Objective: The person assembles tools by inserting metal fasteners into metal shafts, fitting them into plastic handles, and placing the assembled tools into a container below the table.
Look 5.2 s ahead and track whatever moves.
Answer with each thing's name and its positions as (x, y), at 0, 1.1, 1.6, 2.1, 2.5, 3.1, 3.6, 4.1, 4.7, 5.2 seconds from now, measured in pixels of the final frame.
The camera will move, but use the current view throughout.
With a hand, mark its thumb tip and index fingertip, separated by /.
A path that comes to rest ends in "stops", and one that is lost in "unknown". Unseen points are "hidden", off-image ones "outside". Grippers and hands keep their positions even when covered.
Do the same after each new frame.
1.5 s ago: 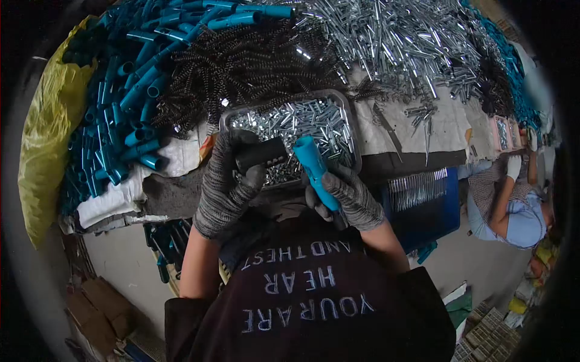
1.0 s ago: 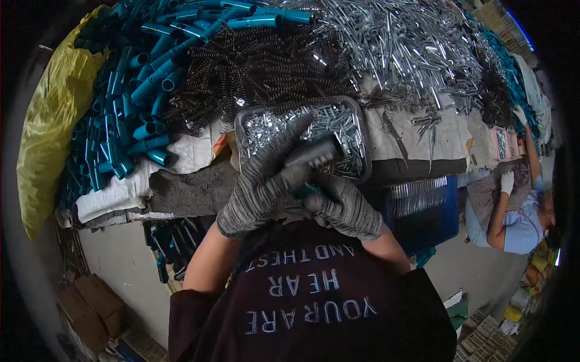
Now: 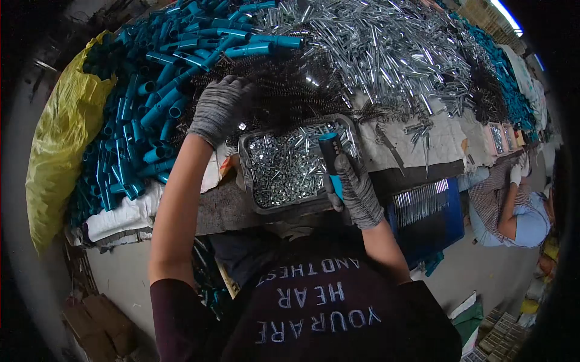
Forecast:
black rubber grip sleeve: (331, 154) (319, 163) (321, 165) (317, 164) (319, 165) (329, 168) (327, 169) (320, 165) (320, 183) (316, 185)
teal tube with metal shaft: (336, 183) (325, 191) (323, 192) (322, 188) (326, 190) (320, 159) (334, 177) (336, 184) (336, 211) (334, 216)
teal pistol-grip handle: hidden hidden hidden hidden (186, 28) (293, 76) (315, 92) (299, 95) (306, 99) (278, 105)
left hand: (243, 100)/(250, 85) (202, 60)/(192, 55) (107, 51)/(91, 52) (117, 62)/(110, 44) (192, 46)/(181, 32) (295, 74)/(281, 49) (316, 111)/(302, 71) (306, 108)/(284, 73) (326, 118)/(307, 84) (304, 117)/(286, 95)
right hand: (339, 155)/(319, 153) (324, 172)/(318, 177) (322, 171)/(318, 175) (321, 171)/(315, 172) (327, 169)/(317, 180) (332, 180)/(322, 166) (324, 186)/(325, 164) (315, 181)/(321, 158) (338, 183)/(311, 195) (334, 190)/(304, 197)

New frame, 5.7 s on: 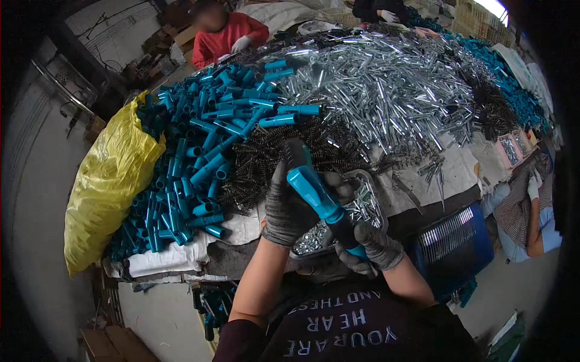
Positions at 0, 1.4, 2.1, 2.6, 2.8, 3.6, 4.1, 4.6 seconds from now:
black rubber grip sleeve: (343, 232) (326, 217) (329, 227) (341, 232) (345, 209) (336, 232) (348, 208) (444, 214)
teal tube with metal shaft: (356, 251) (341, 228) (348, 247) (358, 253) (358, 230) (352, 240) (356, 226) (420, 209)
teal pistol-grip handle: (306, 183) (296, 193) (281, 197) (306, 189) (310, 173) (301, 207) (329, 151) (470, 226)
left hand: (267, 164)/(328, 157) (299, 179)/(274, 181) (222, 179)/(264, 174) (285, 152)/(304, 152) (289, 148)/(312, 147) (308, 174)/(325, 163) (367, 151)/(353, 137) (379, 124)/(378, 115)
right hand: (366, 223)/(330, 242) (320, 230)/(332, 213) (343, 223)/(320, 236) (356, 232)/(331, 241) (351, 213)/(338, 219) (340, 243)/(329, 246) (337, 226)/(348, 200) (416, 199)/(406, 199)

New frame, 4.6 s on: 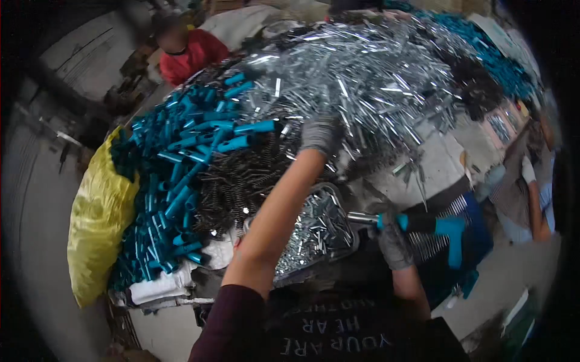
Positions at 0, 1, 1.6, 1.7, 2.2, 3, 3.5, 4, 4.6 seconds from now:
black rubber grip sleeve: (420, 224) (415, 246) (387, 276) (389, 278) (388, 288) (375, 275) (372, 264) (379, 257) (367, 271)
teal tube with metal shaft: (391, 221) (386, 243) (355, 281) (356, 284) (352, 294) (332, 285) (338, 269) (347, 261) (336, 284)
teal pistol-grip handle: (452, 235) (442, 253) (427, 270) (428, 274) (431, 283) (423, 265) (410, 262) (412, 262) (404, 263)
left hand: (338, 130)/(337, 119) (326, 199)/(321, 184) (299, 296)/(299, 275) (299, 298)/(300, 278) (283, 297)/(279, 281) (265, 290)/(276, 294) (270, 294)/(273, 271) (278, 290)/(270, 264) (304, 311)/(303, 279)
right hand: (385, 211)/(374, 211) (360, 249)/(361, 232) (328, 295)/(320, 278) (327, 298)/(319, 281) (319, 309)/(311, 291) (298, 300)/(293, 281) (301, 280)/(300, 264) (314, 266)/(313, 257) (305, 296)/(306, 285)

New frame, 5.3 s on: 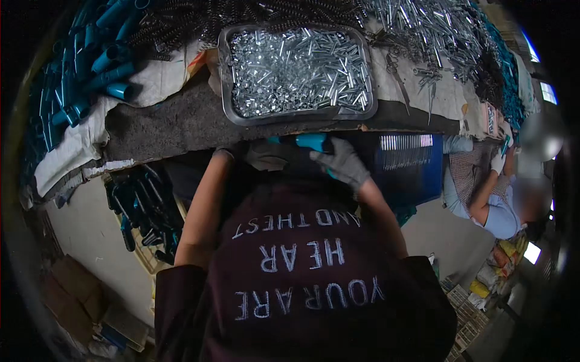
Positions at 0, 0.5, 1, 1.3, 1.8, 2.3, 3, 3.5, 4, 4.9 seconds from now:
teal pistol-grip handle: (309, 142) (284, 145) hidden hidden hidden (254, 168) hidden hidden hidden hidden
left hand: (248, 130)/(247, 116) (234, 125)/(226, 111) (276, 152)/(277, 139) (279, 145)/(278, 137) (289, 141)/(288, 131) (263, 175)/(250, 163) (143, 252)/(129, 246) (113, 182)/(91, 181) (252, 65)/(228, 25) (199, 82)/(200, 71)
right hand: (313, 155)/(320, 151) (281, 151)/(290, 130) (280, 140)/(276, 129) (258, 159)/(259, 142) (261, 153)/(261, 140) (269, 140)/(260, 130) (272, 156)/(267, 147) (399, 40)/(398, 39) (384, 17)/(397, 25) outside

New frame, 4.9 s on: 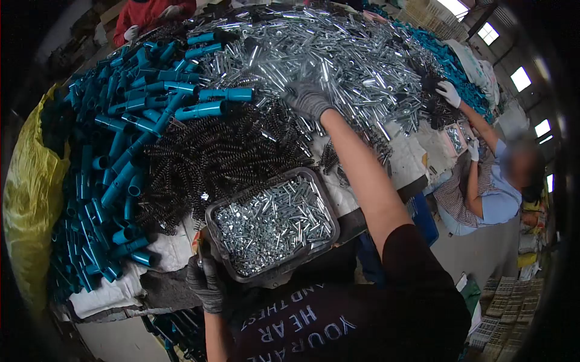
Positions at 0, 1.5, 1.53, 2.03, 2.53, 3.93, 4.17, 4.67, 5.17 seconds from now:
thin metal rod: hidden (167, 250) (168, 253) (238, 235) hidden hidden hidden hidden hidden
metal barrel sleeve: hidden (245, 247) (250, 250) (271, 261) hidden (218, 242) (186, 244) (189, 243) (193, 249)
left hand: (205, 259)/(202, 246) (177, 259)/(181, 234) (170, 258)/(185, 229) (248, 265)/(244, 239) (274, 275)/(273, 253) (230, 261)/(228, 243) (185, 259)/(189, 248) (195, 261)/(191, 248) (201, 265)/(201, 255)
right hand: (282, 94)/(291, 84) (245, 267)/(230, 227) (244, 277)/(230, 237) (271, 257)/(250, 233) (289, 262)/(284, 248) (403, 220)/(392, 221) (388, 227)/(389, 226) (388, 217)/(391, 213) (402, 212)/(405, 208)

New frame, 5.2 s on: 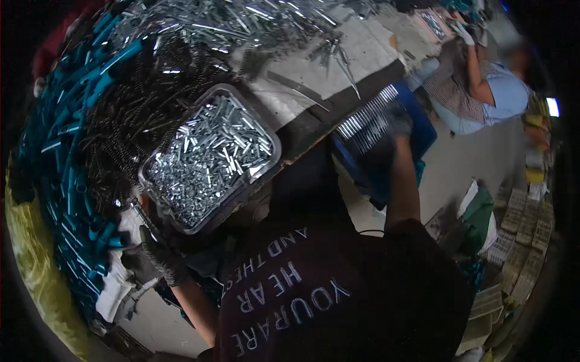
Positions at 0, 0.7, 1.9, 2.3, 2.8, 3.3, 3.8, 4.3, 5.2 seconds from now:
metal barrel sleeve: (142, 216) (167, 215) (179, 207) (170, 212) (159, 218) (149, 227) (149, 228) (146, 223) (188, 226)
pointed metal pin: hidden (195, 179) (171, 186) (165, 184) (158, 197) hidden hidden hidden hidden
teal plastic tube: hidden hidden hidden hidden hidden (85, 255) (85, 257) (78, 223) (193, 191)
left hand: (153, 229)/(152, 219) (186, 221)/(182, 209) (174, 230)/(178, 220) (165, 235)/(175, 221) (158, 237)/(168, 227) (157, 245)/(159, 236) (150, 242)/(153, 236) (151, 243)/(156, 236) (189, 244)/(172, 221)
right hand: (386, 110)/(389, 105) (190, 190)/(194, 176) (170, 158)/(171, 159) (163, 184)/(160, 177) (149, 191)/(155, 189) (129, 217)/(135, 214) (100, 248)/(81, 232) (91, 215)/(92, 189) (199, 149)/(209, 144)

